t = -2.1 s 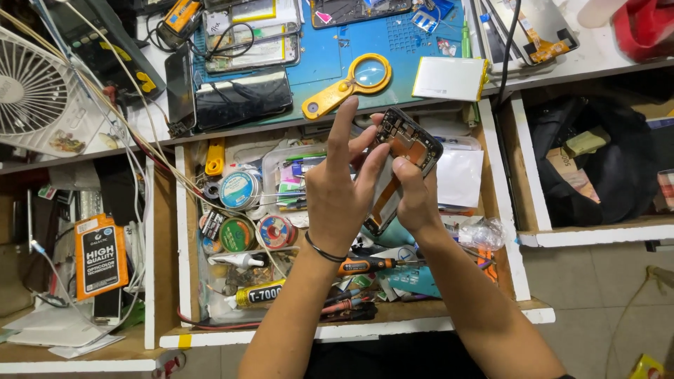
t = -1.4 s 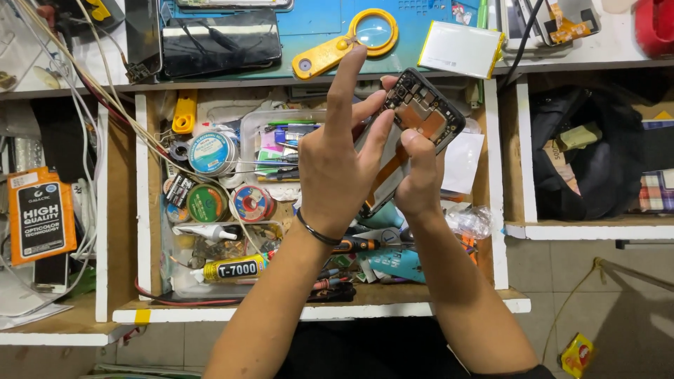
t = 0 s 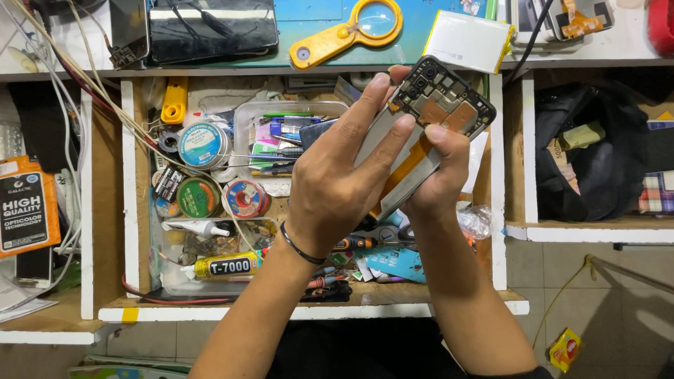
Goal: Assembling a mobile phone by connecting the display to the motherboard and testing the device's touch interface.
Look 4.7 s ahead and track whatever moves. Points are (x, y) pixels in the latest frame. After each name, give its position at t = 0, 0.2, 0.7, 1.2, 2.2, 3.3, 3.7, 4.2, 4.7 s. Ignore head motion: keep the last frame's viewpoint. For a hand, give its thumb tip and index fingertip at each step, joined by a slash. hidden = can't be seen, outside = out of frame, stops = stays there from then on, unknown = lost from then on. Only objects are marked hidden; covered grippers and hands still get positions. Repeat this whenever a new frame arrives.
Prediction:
left hand: (388, 137)/(411, 117) (394, 136)/(413, 115) (391, 135)/(415, 113) (396, 148)/(418, 112) (407, 155)/(421, 116) (394, 152)/(416, 112) (404, 153)/(419, 115) stops
right hand: (437, 131)/(400, 104) (439, 129)/(401, 108) (441, 128)/(420, 147) (435, 124)/(403, 75) stops

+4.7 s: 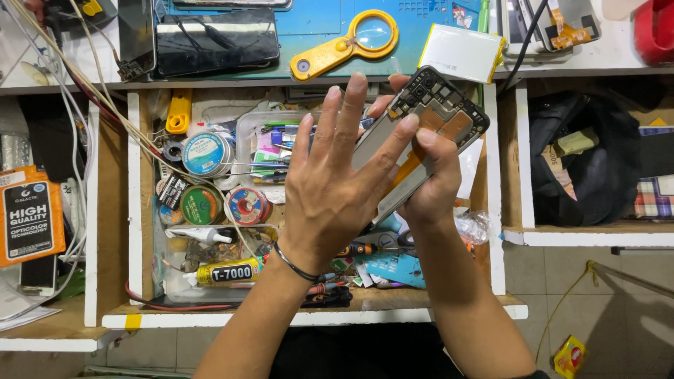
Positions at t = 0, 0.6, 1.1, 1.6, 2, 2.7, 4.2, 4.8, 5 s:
opened phone with exposed motherboard and orange flex cable: (409, 146) (408, 144) (429, 132) (425, 129) (459, 124) (468, 119) (477, 119) (472, 121) (468, 121)
dark blue Oppo phone with white stickers: (327, 160) (327, 160) (327, 160) (327, 160) (327, 160) (327, 160) (290, 126) (361, 153) (363, 151)
left hand: (395, 159)/(412, 120) (382, 155)/(398, 126) (201, 159)/(208, 181) (158, 238)/(167, 244) (132, 190)/(149, 223) (165, 202)/(193, 207) (274, 175)/(263, 103) (340, 191)/(339, 129) (343, 189)/(342, 127)
right hand: (423, 133)/(396, 86) (426, 132)/(398, 83) (459, 113)/(432, 66) (449, 114)/(429, 62) (491, 108)/(475, 54) (504, 102)/(481, 54) (516, 102)/(497, 48) (514, 102)/(493, 50) (507, 102)/(485, 46)

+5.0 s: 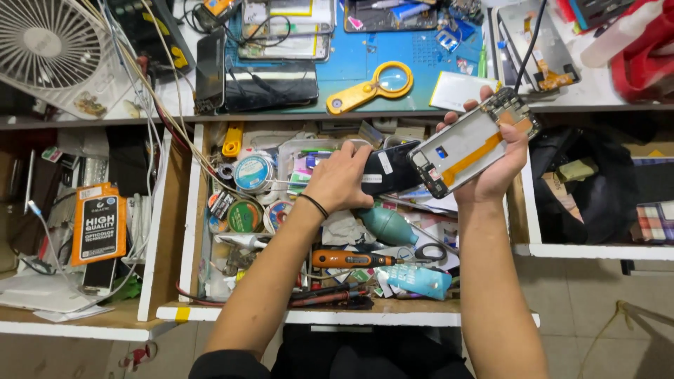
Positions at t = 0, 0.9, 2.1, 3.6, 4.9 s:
opened phone with exposed motherboard and orange flex cable: (474, 142) (424, 148) hidden outside outside
dark blue Oppo phone with white stickers: (388, 169) hidden (391, 156) (347, 153) (397, 163)
left hand: (370, 203)/(369, 151) (409, 191)/(395, 104) unknown
right hand: (504, 127)/(485, 86) (441, 136)/(426, 104) (468, 134)/(458, 125) (375, 154)/(367, 127) (432, 133)/(398, 122)

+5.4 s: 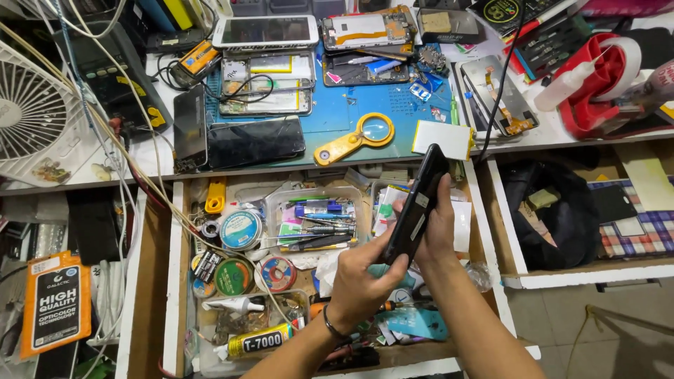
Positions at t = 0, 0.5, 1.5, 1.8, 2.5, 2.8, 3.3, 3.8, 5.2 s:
dark blue Oppo phone with white stickers: (415, 208) (411, 204) (398, 206) (404, 208) (407, 218) (408, 222) (390, 212) (393, 206) (397, 208)
left hand: (404, 256)/(399, 219) (395, 253)/(396, 219) (392, 241)/(386, 213) (394, 239)/(387, 215) (421, 286)/(358, 196) (420, 290)/(352, 197) (387, 256)/(319, 192) (373, 247)/(310, 188) (373, 252)/(316, 191)
right hand: (449, 174)/(409, 187) (442, 174)/(411, 186) (402, 216)/(392, 165) (408, 229)/(393, 158) (423, 233)/(371, 176) (438, 219)/(373, 176) (419, 197)/(346, 179) (418, 190)/(360, 167) (426, 187)/(370, 167)

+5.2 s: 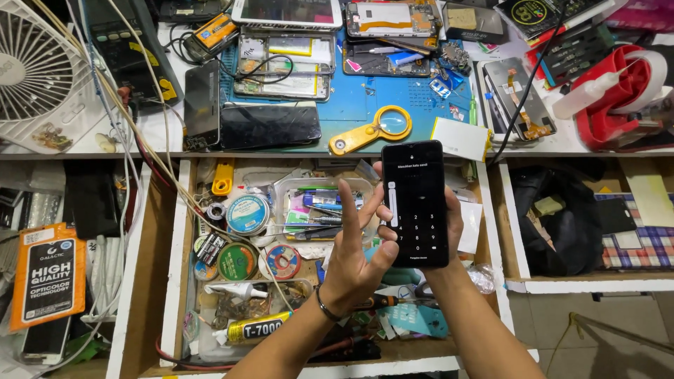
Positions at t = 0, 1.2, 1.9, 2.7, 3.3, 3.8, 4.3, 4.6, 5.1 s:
dark blue Oppo phone with white stickers: (415, 204) (417, 204) (398, 182) (383, 212) (364, 239) (356, 243) (351, 245) (353, 244) (363, 244)
left hand: (392, 246)/(338, 180) (395, 245)/(340, 180) (381, 222)/(380, 185) (322, 185)/(329, 156) (324, 203)/(338, 195) (331, 200)/(329, 191) (346, 207)/(335, 211) (332, 200)/(330, 197) (325, 201)/(335, 185)
right hand: (448, 184)/(391, 160) (463, 179)/(413, 152) (417, 189)/(443, 151) (373, 229)/(349, 202) (357, 257)/(334, 225) (346, 268)/(324, 255) (348, 267)/(336, 270) (349, 279)/(327, 267) (373, 260)/(334, 236)

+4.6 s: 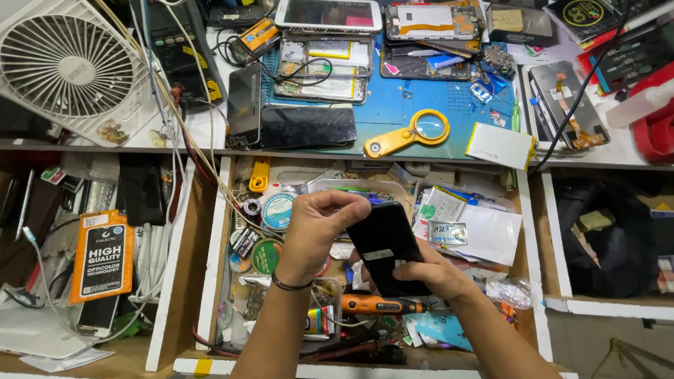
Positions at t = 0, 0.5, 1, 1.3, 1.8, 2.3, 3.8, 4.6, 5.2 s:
dark blue Oppo phone with white stickers: (389, 251) (399, 251) (410, 243) (408, 246) (408, 240) (414, 229) (482, 208) (489, 206) (495, 211)
left hand: (369, 205)/(366, 202) (364, 206)/(374, 190) (387, 227)/(385, 177) (383, 221)/(383, 183) (385, 209)/(380, 172) (402, 227)/(383, 163) (431, 231)/(424, 217) (454, 256)/(432, 197) (456, 249)/(475, 254)
right hand: (383, 285)/(362, 271) (408, 268)/(368, 241) (423, 259)/(388, 235) (422, 260)/(385, 244) (426, 252)/(386, 253) (428, 242)/(387, 231) (475, 217)/(461, 176) (490, 206)/(471, 175) (487, 212)/(466, 185)

